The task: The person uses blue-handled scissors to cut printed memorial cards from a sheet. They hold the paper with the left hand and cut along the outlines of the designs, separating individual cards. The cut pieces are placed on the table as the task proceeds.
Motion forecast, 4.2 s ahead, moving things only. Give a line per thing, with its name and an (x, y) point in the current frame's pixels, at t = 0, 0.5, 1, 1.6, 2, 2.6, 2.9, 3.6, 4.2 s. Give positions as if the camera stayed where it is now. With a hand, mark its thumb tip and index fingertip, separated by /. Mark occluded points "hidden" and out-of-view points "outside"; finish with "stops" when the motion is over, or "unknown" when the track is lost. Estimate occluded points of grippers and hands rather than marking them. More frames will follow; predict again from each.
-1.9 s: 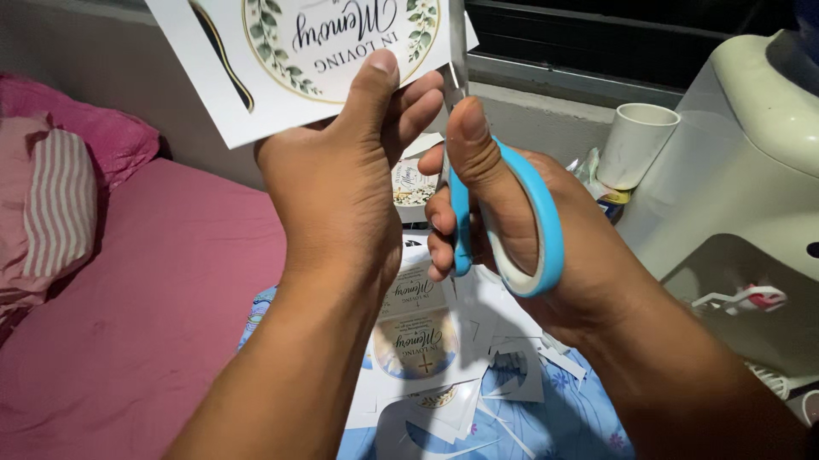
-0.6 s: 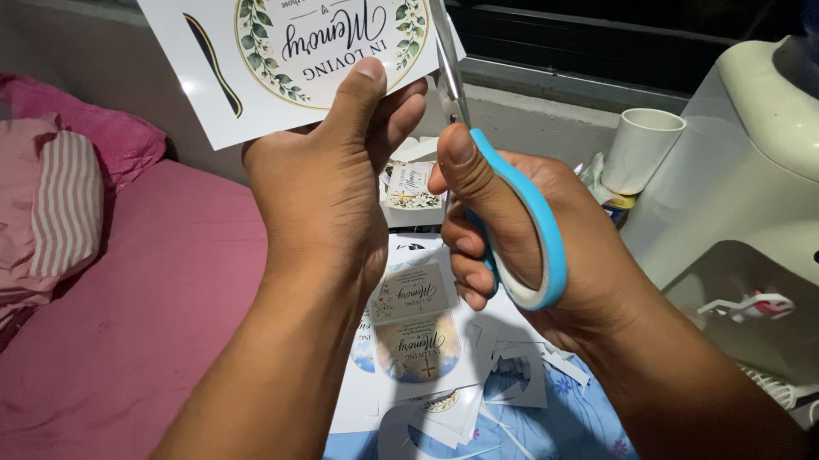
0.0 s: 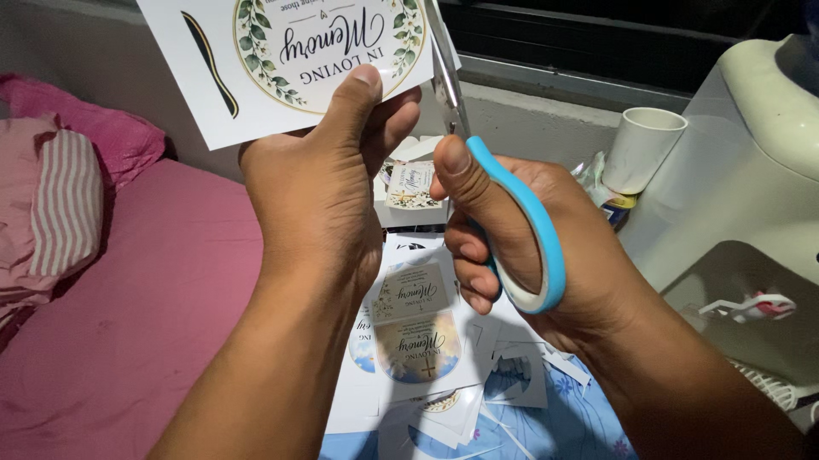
blue-handled scissors: (473, 161) (478, 164) (478, 167) (457, 185) (458, 184) (465, 174) (467, 173) (475, 169) (477, 169)
memorial card with green leaf wreath: (311, 34) (308, 29) (308, 26) (306, 54) (312, 78) (323, 67) (323, 67) (322, 46) (322, 36)
left hand: (364, 76)/(368, 70) (355, 71)/(357, 61) (342, 60)/(354, 58) (369, 78)/(364, 78) (373, 99)/(369, 96) (389, 96)/(386, 91) (391, 96)/(385, 87) (387, 82)/(388, 74) (380, 75)/(380, 66)
right hand: (455, 142)/(440, 205) (456, 147)/(443, 208) (452, 152)/(440, 211) (439, 176)/(419, 229) (442, 164)/(412, 227) (440, 160)/(424, 215) (442, 157)/(425, 214) (443, 162)/(434, 217) (449, 156)/(435, 215)

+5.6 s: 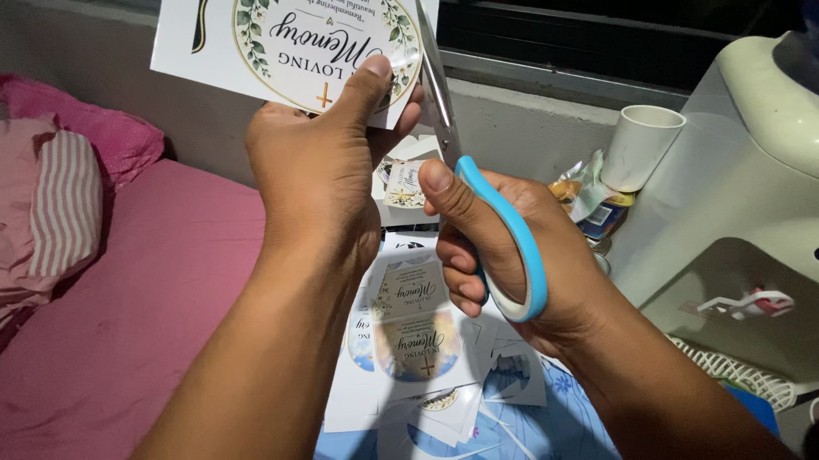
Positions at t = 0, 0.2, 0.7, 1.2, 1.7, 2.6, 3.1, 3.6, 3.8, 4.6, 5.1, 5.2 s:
memorial card with green leaf wreath: (310, 28) (307, 26) (306, 24) (305, 16) (325, 39) (321, 24) (320, 26) (318, 16) (318, 8) (324, 26) (328, 32) (328, 32)
left hand: (377, 62)/(379, 66) (378, 61)/(378, 60) (377, 57)/(376, 57) (375, 57)/(375, 50) (394, 75)/(394, 75) (386, 65)/(386, 60) (382, 66)/(368, 56) (373, 60)/(361, 61) (361, 50)/(356, 50) (389, 51)/(374, 44) (395, 55)/(382, 48) (395, 53)/(382, 46)
right hand: (434, 165)/(428, 222) (433, 156)/(426, 216) (434, 162)/(427, 222) (440, 159)/(420, 216) (449, 145)/(428, 206) (451, 149)/(430, 207) (451, 153)/(434, 214) (444, 152)/(432, 213) (441, 158)/(432, 216) (435, 159)/(421, 215) (445, 153)/(427, 212) (443, 151)/(426, 213)

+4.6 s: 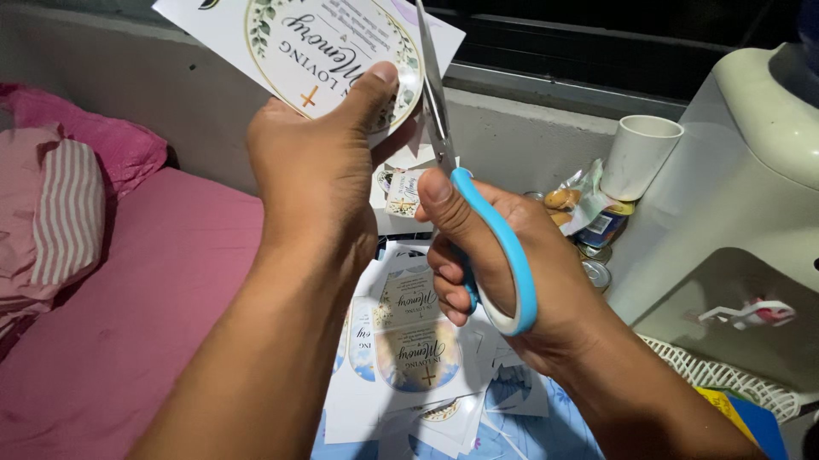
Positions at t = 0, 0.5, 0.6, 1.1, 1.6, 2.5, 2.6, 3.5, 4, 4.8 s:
blue-handled scissors: (461, 187) (464, 180) (464, 180) (467, 179) (466, 182) (468, 178) (469, 179) (464, 184) (476, 178) (476, 178)
memorial card with green leaf wreath: (321, 46) (325, 52) (326, 52) (324, 44) (324, 37) (323, 27) (324, 27) (331, 33) (351, 51) (348, 46)
left hand: (385, 69)/(370, 62) (390, 73)/(378, 66) (390, 71)/(378, 64) (385, 72)/(377, 64) (380, 67)/(370, 61) (374, 57)/(366, 53) (374, 55)/(364, 52) (379, 66)/(369, 62) (397, 81)/(385, 78) (393, 78)/(383, 74)
right hand: (430, 173)/(418, 227) (440, 167)/(423, 223) (438, 165)/(423, 224) (440, 167)/(428, 222) (436, 173)/(429, 229) (440, 171)/(430, 228) (439, 172)/(431, 230) (440, 175)/(427, 232) (451, 165)/(433, 220) (449, 169)/(437, 226)

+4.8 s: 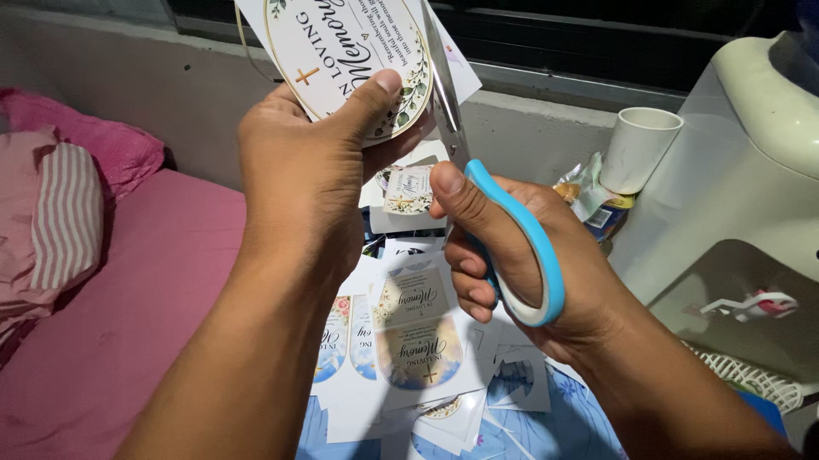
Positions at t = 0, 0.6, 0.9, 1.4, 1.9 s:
memorial card with green leaf wreath: (343, 45) (344, 42) (342, 39) (344, 45) (363, 56)
left hand: (389, 77)/(379, 73) (384, 72)/(381, 68) (380, 71)/(383, 70) (383, 75)/(378, 71) (401, 89)/(393, 81)

